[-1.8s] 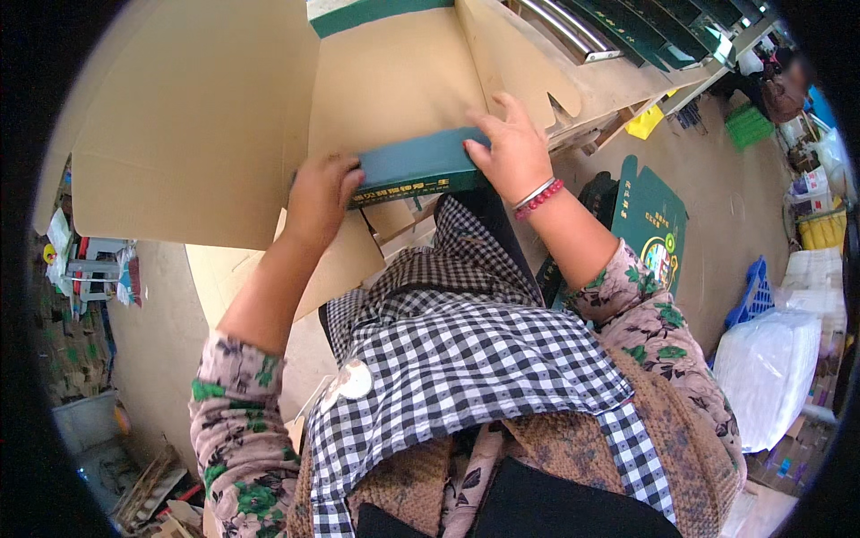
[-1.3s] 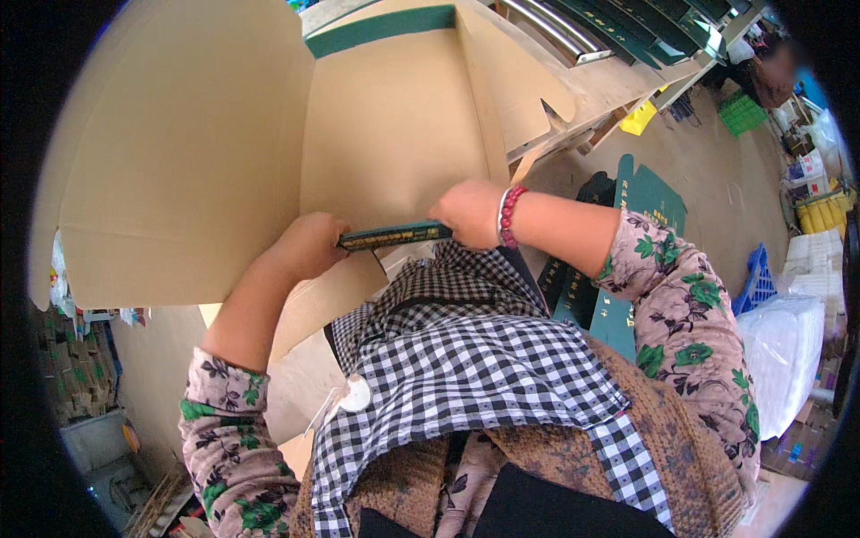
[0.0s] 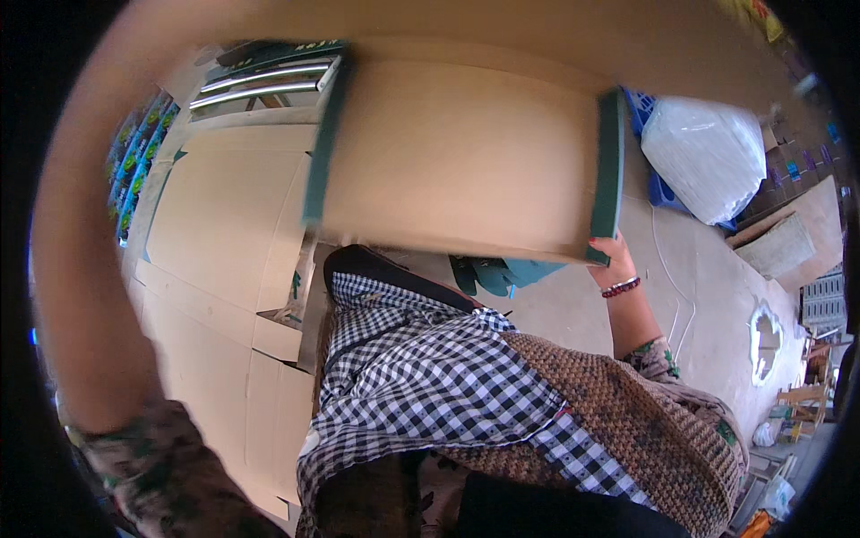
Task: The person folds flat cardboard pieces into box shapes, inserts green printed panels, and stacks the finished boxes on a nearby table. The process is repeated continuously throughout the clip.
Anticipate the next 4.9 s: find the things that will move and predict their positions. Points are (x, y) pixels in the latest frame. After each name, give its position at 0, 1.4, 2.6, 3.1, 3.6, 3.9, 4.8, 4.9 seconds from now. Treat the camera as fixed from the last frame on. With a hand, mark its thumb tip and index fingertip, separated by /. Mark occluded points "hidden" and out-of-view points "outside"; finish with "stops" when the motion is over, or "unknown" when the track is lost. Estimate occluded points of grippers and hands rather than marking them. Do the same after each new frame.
green printed cardboard box: (464, 159) (535, 206) (456, 190) stops
green printed cardboard box: (222, 276) (222, 276) (199, 367) (177, 404) (191, 409) (191, 379) (192, 403) (194, 404)
left hand: (473, 92)/(458, 25) (301, 380)/(297, 339) (250, 516)/(247, 518) (239, 500)/(235, 493) (224, 448)/(210, 437) (246, 454)/(225, 436) (328, 470)/(263, 444) (328, 467)/(265, 443)
right hand: (600, 244)/(594, 216) (500, 335)/(511, 320) (332, 127)/(345, 110) (299, 171)/(287, 163) (256, 292)/(234, 273) (260, 236)/(256, 226) (267, 264)/(268, 268) (266, 265)/(268, 269)

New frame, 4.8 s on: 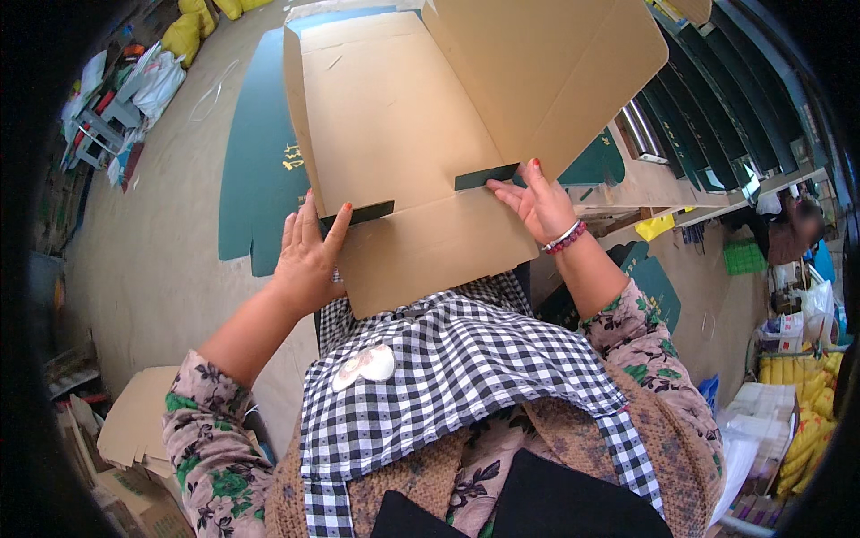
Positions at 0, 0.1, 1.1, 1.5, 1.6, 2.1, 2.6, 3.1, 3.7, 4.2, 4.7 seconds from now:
green printed cardboard box: (410, 121) (408, 122) (411, 104) (397, 103) (383, 103) (377, 109) (449, 119) (445, 117) (459, 98) (457, 100) (454, 121)
left hand: (334, 276)/(344, 203) (338, 275)/(345, 204) (346, 211)/(355, 195) (358, 224)/(362, 217) (428, 223)/(445, 207) (295, 182)/(328, 146) (334, 138)/(350, 122) (394, 225)/(396, 183) (407, 145)/(372, 159) (410, 197)/(416, 171) (392, 218)/(399, 205)
right hand: (532, 159)/(513, 155) (531, 159)/(512, 155) (478, 189)/(471, 174) (487, 188)/(480, 186) (515, 142)/(510, 141) (450, 178)/(433, 175) (566, 199)/(554, 182) (535, 184)/(537, 177) (550, 178)/(539, 164) (507, 199)/(509, 171) (497, 235)/(495, 221)

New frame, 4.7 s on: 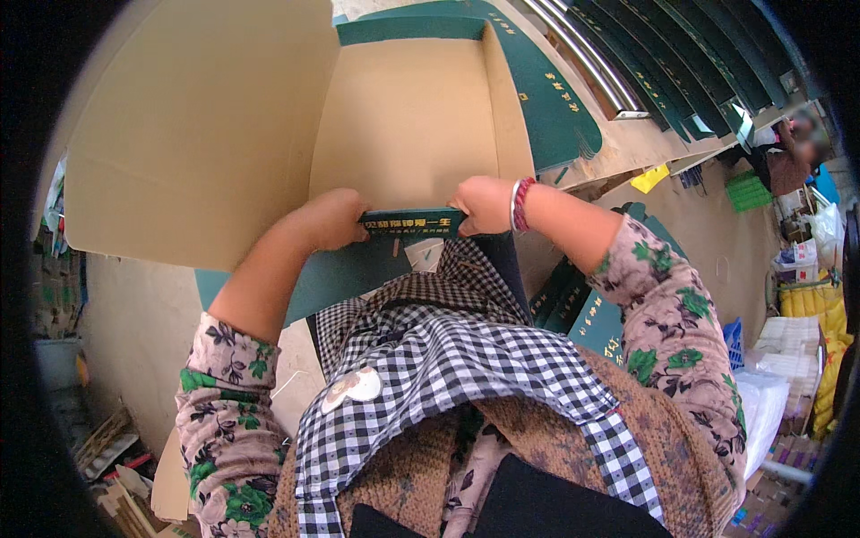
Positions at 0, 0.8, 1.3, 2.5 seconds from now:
green printed cardboard box: (403, 128) (465, 183) (561, 205) (635, 296)
stack of flat cardboard box blanks: (349, 269) (349, 269) (349, 269) (374, 104)
left hand: (360, 238)/(366, 224) (332, 171)/(323, 149) (720, 48)/(670, 8) (207, 223)/(194, 228)
right hand: (466, 231)/(462, 218) (595, 211)/(595, 188) (657, 310)/(651, 298) (565, 115)/(590, 107)

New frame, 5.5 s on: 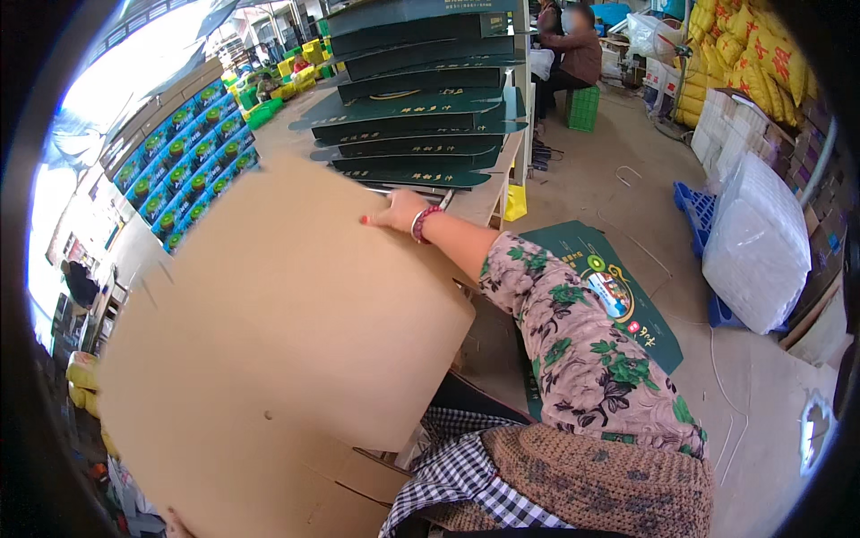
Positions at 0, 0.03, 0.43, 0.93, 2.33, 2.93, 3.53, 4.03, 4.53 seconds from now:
stack of flat cardboard box blanks: (275, 363) (285, 365) (279, 387) (297, 366) (407, 327) stops
green printed cardboard box: hidden hidden hidden hidden (305, 369) (302, 366) (280, 371) (291, 376) (304, 382)
left hand: (157, 509)/(168, 518) (169, 512)/(179, 521) (192, 504)/(204, 513) (236, 491)/(227, 493) (261, 493)/(246, 492) (254, 500)/(241, 496) (252, 509)/(237, 510) (285, 509)/(277, 501) (281, 492)/(277, 491)
right hand: (361, 221)/(388, 209) (363, 229)/(390, 216) (355, 221)/(380, 205) (400, 266)/(412, 234) (429, 245)/(445, 237) (414, 198)/(415, 191) (344, 314)/(338, 318) (355, 349)/(354, 354) (356, 348)/(358, 345)

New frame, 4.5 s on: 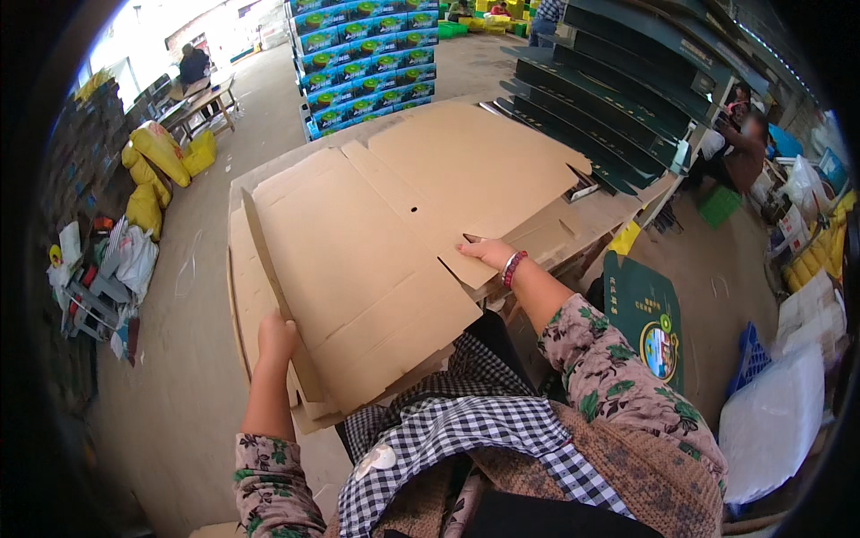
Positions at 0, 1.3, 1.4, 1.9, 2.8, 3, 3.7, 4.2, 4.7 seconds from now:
green printed cardboard box: (390, 242) (372, 261) (373, 264) (371, 269) (360, 246) (358, 244) (361, 255) (354, 271) (305, 290)
left hand: (288, 322)/(284, 319) (331, 357)/(333, 316) (333, 361)/(339, 321) (361, 406)/(352, 345) (320, 316)/(321, 330) (315, 302)/(304, 313) (345, 353)/(349, 346) (350, 366)/(349, 360) (376, 375)/(384, 351)
right hand: (456, 244)/(454, 245) (455, 273)/(460, 266) (458, 264)/(463, 265) (463, 263)/(463, 255) (488, 252)/(479, 259) (470, 250)/(475, 250) (452, 298)/(442, 299) (451, 305)/(440, 307) (390, 335)/(372, 300)

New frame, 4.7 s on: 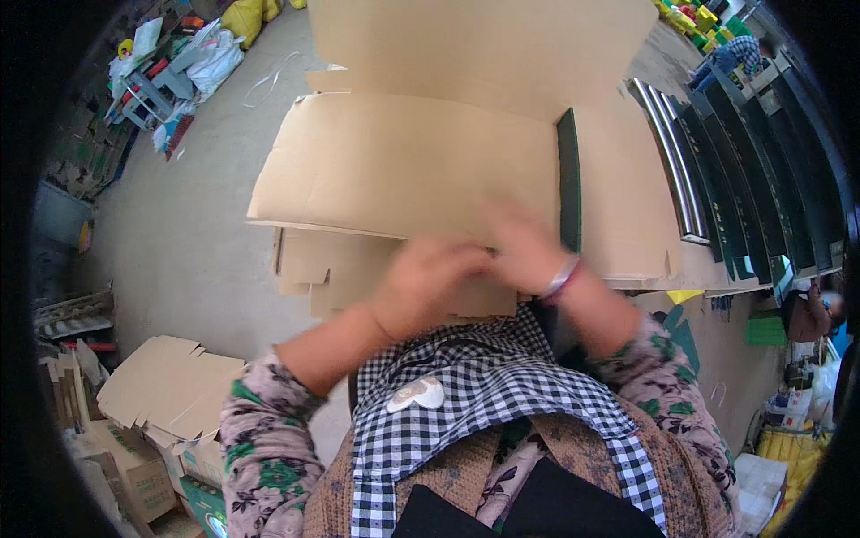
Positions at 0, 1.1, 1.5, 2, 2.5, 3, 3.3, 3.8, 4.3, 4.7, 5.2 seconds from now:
green printed cardboard box: (423, 155) (493, 170) (477, 183) (485, 169) (480, 174) (480, 190) (471, 210) (575, 267) (628, 355) (650, 408) (664, 395)
left hand: (451, 275)/(478, 257) (437, 209)/(434, 205) (434, 313)/(448, 254) (437, 226)/(422, 234) (439, 249)/(443, 223) (411, 266)/(415, 263) (371, 187)/(359, 163) (465, 197)/(490, 169) unknown
right hand: (476, 244)/(477, 202) (563, 250)/(573, 248) (548, 255)/(556, 252) (557, 234)/(543, 235) (539, 236)/(544, 215) (525, 295)/(520, 292) (509, 254)/(526, 205) (658, 349)/(646, 341) (658, 461)/(664, 445) (621, 472)/(620, 461) (692, 457)/(689, 456)

